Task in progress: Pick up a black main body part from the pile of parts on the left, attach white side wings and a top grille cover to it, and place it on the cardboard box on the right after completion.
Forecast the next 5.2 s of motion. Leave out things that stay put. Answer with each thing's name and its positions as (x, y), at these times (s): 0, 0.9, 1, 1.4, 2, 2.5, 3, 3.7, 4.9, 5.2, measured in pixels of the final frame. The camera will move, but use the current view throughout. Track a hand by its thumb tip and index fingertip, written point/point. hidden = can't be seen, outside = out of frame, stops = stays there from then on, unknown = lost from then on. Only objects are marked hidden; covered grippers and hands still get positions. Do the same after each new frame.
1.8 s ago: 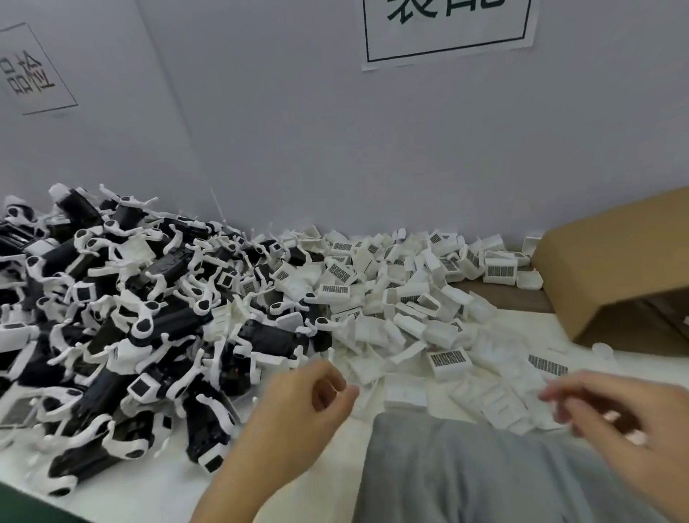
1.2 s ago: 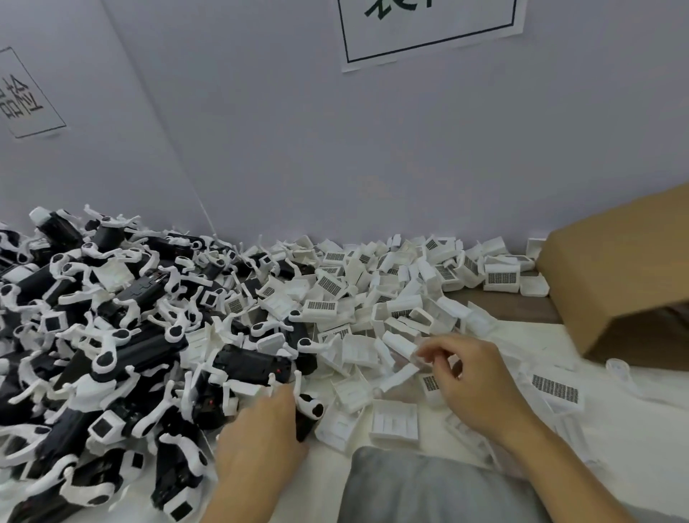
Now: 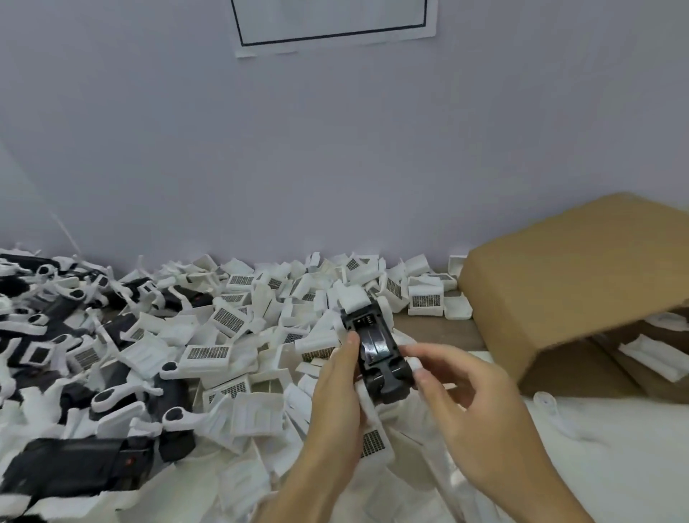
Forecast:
black toy body with white legs: (375, 350) (374, 355) (377, 354) (372, 344) (397, 352) (398, 351) (393, 348) (441, 362) (378, 333) (373, 342)
white plastic cover: hidden (445, 395) (444, 398) (421, 412) stops
left hand: (362, 336)/(383, 345) (354, 340)/(398, 347) (358, 337)/(390, 340) (367, 341)/(377, 336) (391, 346)/(408, 340) (394, 345)/(410, 339) (387, 340)/(404, 341) (431, 400)/(450, 380) (365, 344)/(385, 334) (344, 338)/(359, 337)
right hand: (415, 369)/(397, 355) (432, 391)/(434, 404) (430, 397)/(430, 402) (373, 410)/(394, 328) (371, 406)/(385, 379) (370, 404)/(406, 399) (383, 402)/(383, 383) (409, 371)/(439, 335) (408, 382)/(403, 332) (367, 409)/(369, 362)

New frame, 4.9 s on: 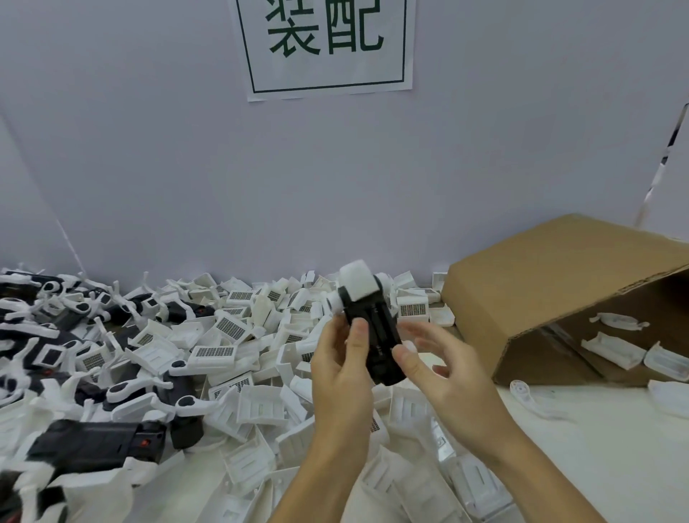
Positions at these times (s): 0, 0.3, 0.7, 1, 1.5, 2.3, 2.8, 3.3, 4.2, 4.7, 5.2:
black toy body with white legs: (371, 327) (367, 338) (361, 339) (354, 349) (369, 342) (373, 344) stops
left hand: (362, 321)/(378, 315) (342, 325)/(356, 326) (359, 332)/(359, 325) (343, 340)/(371, 335) (369, 336)/(379, 322) (376, 340)/(387, 323) (375, 335)/(383, 319) (372, 338)/(380, 320) (374, 337)/(382, 320) stops
right hand: (398, 348)/(393, 316) (365, 378)/(365, 340) (382, 365)/(364, 342) (435, 340)/(398, 309) (371, 359)/(374, 321) (379, 383)/(364, 328) (373, 362)/(368, 325) (377, 375)/(366, 329) (378, 367)/(370, 325) (384, 380)/(362, 333) (384, 373)/(367, 329)

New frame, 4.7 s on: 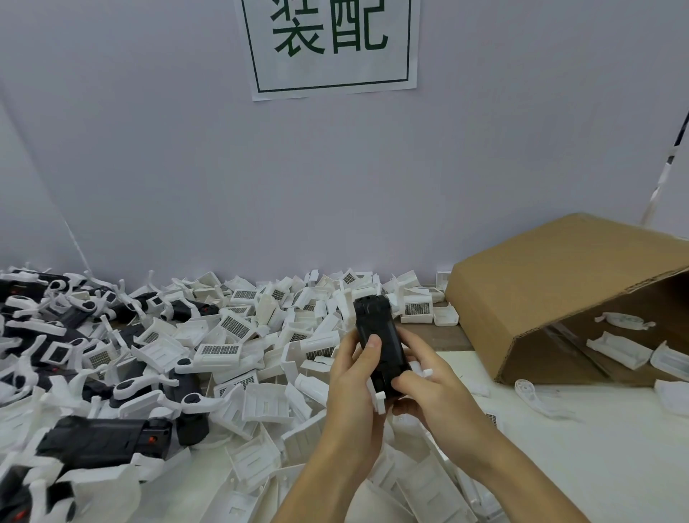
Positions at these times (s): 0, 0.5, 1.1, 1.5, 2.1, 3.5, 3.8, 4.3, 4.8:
black toy body with white legs: (381, 344) (380, 342) (354, 337) (368, 332) (389, 322) (379, 340) (388, 344) (377, 342) (385, 343)
white grille cover: hidden hidden hidden hidden hidden (435, 346) (423, 341) (414, 342) (424, 336)
left hand: (379, 337)/(387, 320) (382, 337)/(390, 321) (358, 326)/(356, 318) (371, 335)/(358, 320) (360, 319)/(383, 326) (366, 326)/(388, 324) (376, 330)/(395, 325) (364, 326)/(391, 329) (381, 335)/(391, 318)
right hand: (389, 378)/(367, 330) (389, 371)/(372, 326) (409, 364)/(391, 307) (380, 359)/(378, 330) (408, 336)/(388, 337) (437, 332)/(439, 335) (413, 350)/(410, 319) (404, 362)/(404, 317) (417, 332)/(419, 343)

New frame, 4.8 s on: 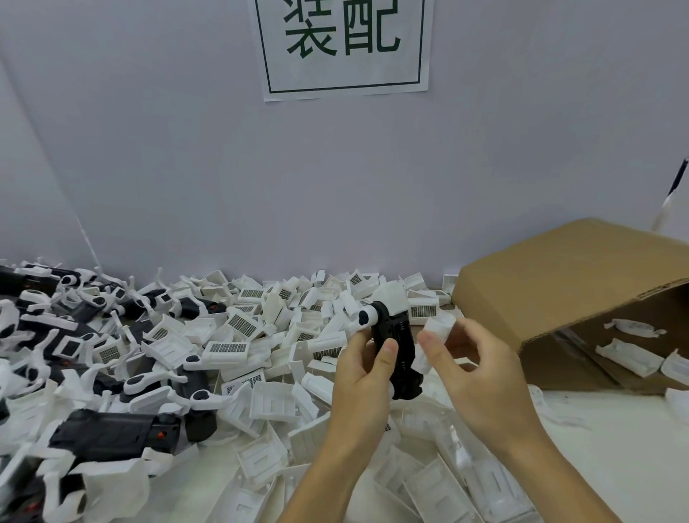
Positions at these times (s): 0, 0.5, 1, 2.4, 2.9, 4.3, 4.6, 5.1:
black toy body with white legs: (394, 345) (403, 351) (405, 351) (405, 366) (408, 368) (406, 349) (402, 344) (396, 333)
white grille cover: (434, 339) (419, 352) (413, 349) (405, 366) (408, 368) (405, 342) (401, 338) (396, 326)
left hand: (390, 337)/(400, 320) (387, 341)/(415, 324) (394, 333)/(416, 322) (393, 327)/(425, 346) (401, 328)/(429, 359) (406, 343)/(416, 348) (398, 352)/(405, 340) (372, 319)/(395, 331)
right hand: (427, 335)/(428, 345) (407, 343)/(412, 348) (403, 349)/(400, 345) (411, 326)/(379, 342) (416, 331)/(387, 355) (416, 337)/(394, 342) (411, 344)/(394, 336) (378, 367)/(403, 305)

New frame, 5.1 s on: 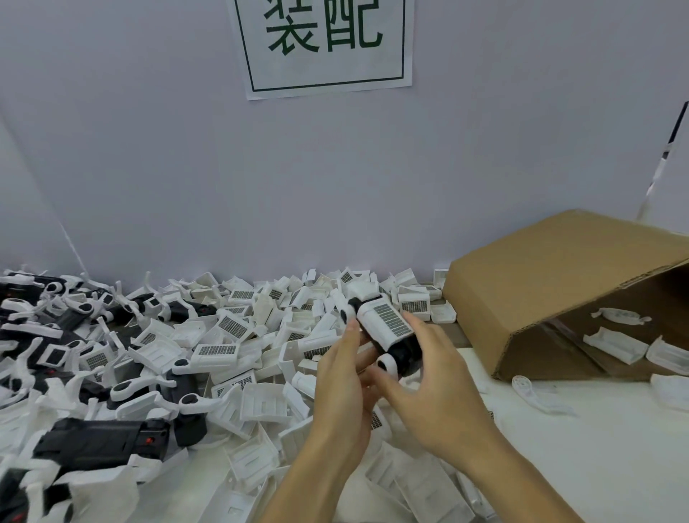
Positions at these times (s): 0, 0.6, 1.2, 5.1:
black toy body with white legs: (384, 330) (408, 338) (417, 337) hidden
white grille cover: (384, 322) (411, 325) hidden hidden
left hand: (360, 317)/(384, 328) (353, 322)/(359, 298) (390, 319)/(377, 304) unknown
right hand: (367, 365)/(391, 302) (435, 337)/(412, 330) (451, 319)/(422, 335) unknown

